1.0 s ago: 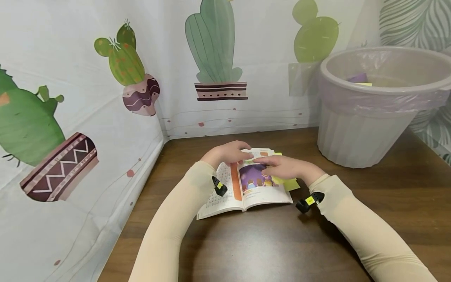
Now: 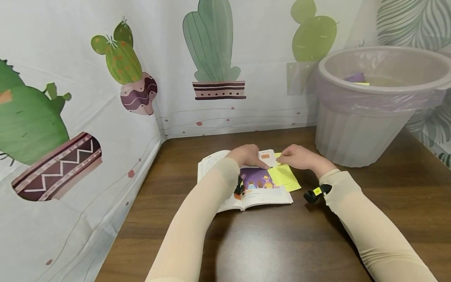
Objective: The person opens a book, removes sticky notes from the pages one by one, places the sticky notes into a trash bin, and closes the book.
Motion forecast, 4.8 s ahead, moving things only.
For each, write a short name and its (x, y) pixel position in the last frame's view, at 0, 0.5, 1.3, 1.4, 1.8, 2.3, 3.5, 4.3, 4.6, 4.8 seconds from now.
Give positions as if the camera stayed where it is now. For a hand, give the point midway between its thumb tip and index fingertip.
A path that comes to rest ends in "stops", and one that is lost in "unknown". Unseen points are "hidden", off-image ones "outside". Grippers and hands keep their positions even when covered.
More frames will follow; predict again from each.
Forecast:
right hand: (273, 162) (277, 164) (277, 164) (277, 164) (278, 164) (276, 165) (277, 172) (275, 171) (275, 170) (275, 167)

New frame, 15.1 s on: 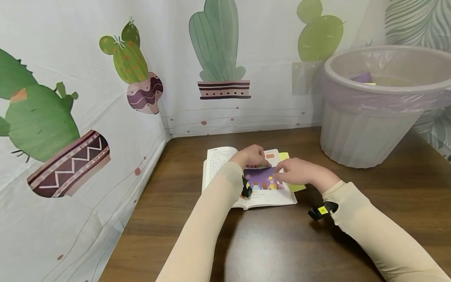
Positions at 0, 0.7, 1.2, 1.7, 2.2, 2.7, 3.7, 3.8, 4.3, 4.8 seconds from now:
left hand: (262, 164) (262, 164) (262, 161) (262, 158) (263, 157) (248, 146) (220, 158) (219, 159) (220, 160) (220, 163)
right hand: (268, 174) (268, 176) (273, 160) (267, 165) stops

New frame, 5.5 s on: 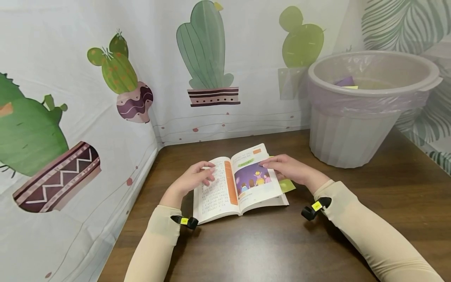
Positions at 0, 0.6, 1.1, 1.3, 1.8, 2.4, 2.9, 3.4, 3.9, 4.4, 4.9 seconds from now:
left hand: (210, 168) (207, 167) (206, 167) (206, 167) (206, 167) (202, 164) (193, 165) (192, 172) (194, 175) (200, 174) (209, 173)
right hand: (256, 165) (252, 161) (239, 164) (232, 165) (219, 170) (217, 194) (217, 204) (219, 210) (221, 207) (229, 189) (237, 175)

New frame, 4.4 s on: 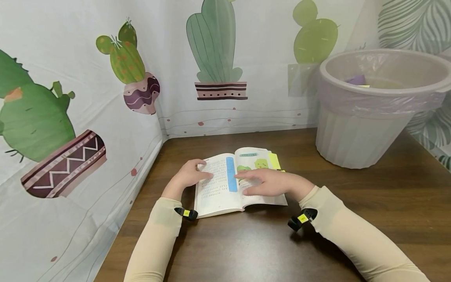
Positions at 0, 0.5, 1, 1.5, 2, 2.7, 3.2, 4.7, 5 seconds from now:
yellow sticky note: (281, 172) (281, 172) (281, 172) (281, 172) (281, 172) (281, 172) (281, 172) (299, 175) (299, 177)
left hand: (205, 168) (213, 169) (226, 171) (235, 171) (245, 167) (261, 166) (262, 172) (261, 167) (261, 167)
right hand: (234, 185) (242, 171) (252, 164) (259, 162) (262, 162) (270, 164) (275, 163) (281, 169) (282, 169)

